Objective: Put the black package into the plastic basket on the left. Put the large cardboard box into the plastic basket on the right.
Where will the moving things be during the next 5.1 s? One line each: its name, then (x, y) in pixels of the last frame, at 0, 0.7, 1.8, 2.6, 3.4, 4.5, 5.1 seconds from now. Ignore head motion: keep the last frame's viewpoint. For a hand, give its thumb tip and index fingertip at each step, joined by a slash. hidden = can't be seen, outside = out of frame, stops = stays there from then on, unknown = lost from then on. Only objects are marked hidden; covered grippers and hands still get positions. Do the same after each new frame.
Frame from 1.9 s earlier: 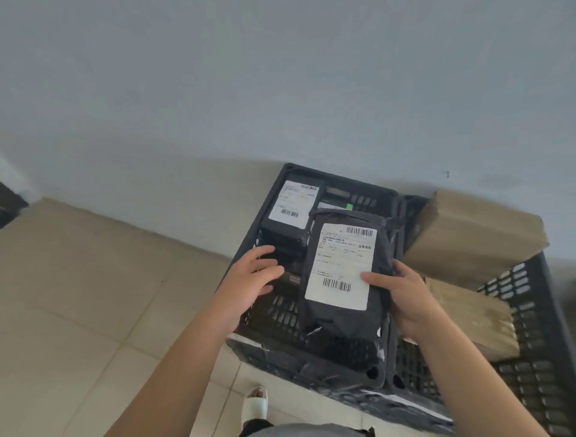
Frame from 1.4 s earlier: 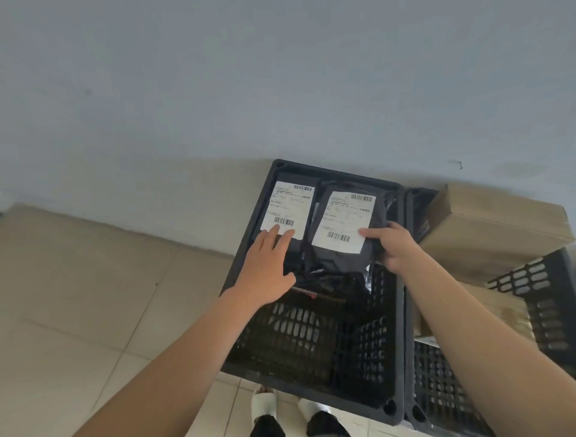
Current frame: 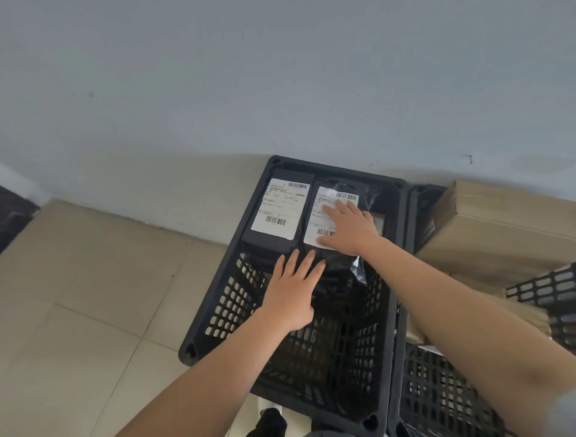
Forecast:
left hand: (311, 299)/(322, 256) (307, 346)/(304, 306) outside unknown
right hand: (317, 236)/(324, 202) (349, 288)/(358, 255) unknown

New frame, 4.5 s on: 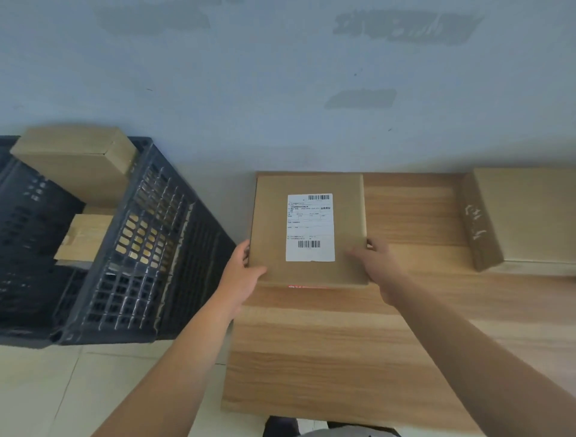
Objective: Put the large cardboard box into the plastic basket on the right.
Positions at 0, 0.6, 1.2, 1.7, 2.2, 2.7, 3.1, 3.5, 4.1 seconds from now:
large flat cardboard box with white label: (309, 230) (316, 305) (316, 303) (317, 300) (337, 189) (327, 199) (309, 257) (326, 305) outside
left hand: (265, 267)/(252, 239) (262, 340)/(253, 312) (270, 312)/(251, 294) (275, 302)/(271, 294) (254, 219)/(241, 184) (223, 244)/(205, 192) (200, 307)/(185, 254) (215, 382)/(191, 316) outside
right hand: (347, 249)/(350, 241) (355, 332)/(360, 323) (365, 316)/(377, 307) (360, 307)/(359, 304) (427, 224)/(429, 194) (434, 263)/(446, 215) (411, 339)/(424, 292) (455, 397)/(461, 346) outside

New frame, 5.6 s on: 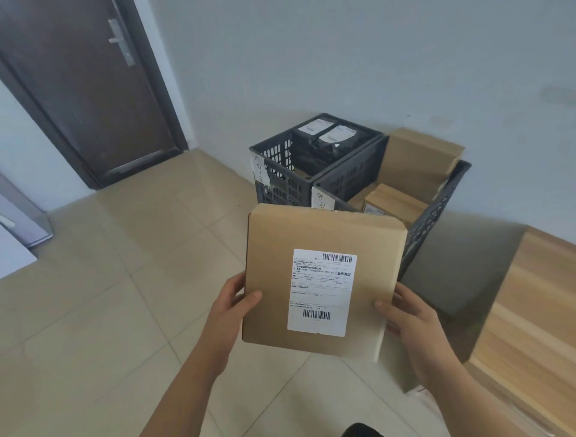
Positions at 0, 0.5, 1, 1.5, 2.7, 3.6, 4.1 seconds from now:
large flat cardboard box with white label: (322, 281) (318, 190) (351, 143) (381, 153) (378, 220) (377, 218) (384, 216)
left hand: (259, 292)/(256, 272) (268, 174)/(269, 167) (295, 104)/(302, 113) (333, 112)/(341, 107) (353, 187)/(353, 181) (353, 185)/(355, 175) (351, 163)/(361, 153)
right hand: (377, 307)/(373, 282) (374, 160)/(363, 173) (395, 125)/(387, 127) (409, 140)/(399, 130) (405, 207)/(421, 205) (388, 213)/(407, 202) (385, 187)/(392, 180)

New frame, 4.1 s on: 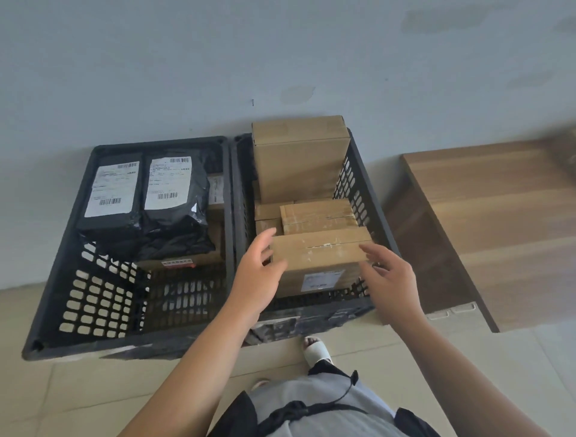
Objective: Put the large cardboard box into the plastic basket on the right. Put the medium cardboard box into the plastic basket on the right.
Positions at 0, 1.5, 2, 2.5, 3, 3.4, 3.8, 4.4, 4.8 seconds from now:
left hand: (285, 256)/(278, 225) outside outside outside outside outside outside outside outside
right hand: (363, 262)/(359, 242) outside outside outside outside outside outside outside outside

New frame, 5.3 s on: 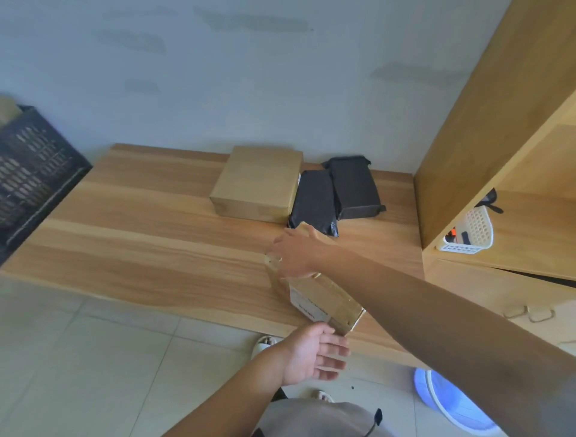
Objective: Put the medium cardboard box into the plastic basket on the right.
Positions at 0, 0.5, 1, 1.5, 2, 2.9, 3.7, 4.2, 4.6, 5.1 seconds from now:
medium cardboard box with red lettering: (315, 284) (321, 279) (332, 267) (376, 252) (376, 269) (111, 344) outside outside outside outside
left hand: (331, 334)/(348, 348) (277, 299)/(259, 255) (298, 280)/(291, 264) (314, 252)/(313, 236) (314, 275)/(317, 264) outside outside outside outside outside
right hand: (276, 266)/(264, 248) (370, 319)/(404, 291) (367, 315)/(382, 271) (461, 273)/(463, 247) (470, 289)/(460, 273) (168, 330)/(151, 299) outside outside outside outside

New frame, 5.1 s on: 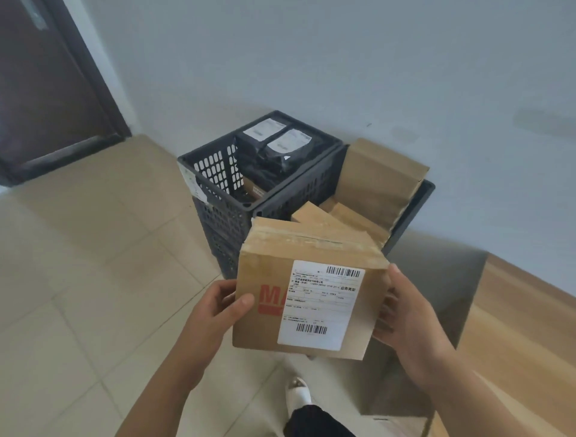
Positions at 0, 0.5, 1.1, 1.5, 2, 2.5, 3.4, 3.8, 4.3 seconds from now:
medium cardboard box with red lettering: (311, 289) (300, 162) (366, 150) (336, 153) (350, 160) (361, 191) (355, 184) (360, 192) (368, 178)
left hand: (251, 300)/(250, 281) (260, 136)/(263, 144) (334, 128)/(342, 136) (310, 132)/(320, 138) (324, 150)/(334, 149) (336, 186)/(341, 185) (319, 175)/(324, 169) (328, 192)/(325, 176) (344, 160)/(345, 156)
right hand: (389, 267)/(357, 281) (349, 171)/(339, 184) (413, 168)/(408, 172) (385, 167)/(377, 169) (388, 180)/(394, 180) (390, 216)/(397, 215) (383, 221)/(388, 222) (367, 215)/(397, 222) (401, 189)/(421, 185)

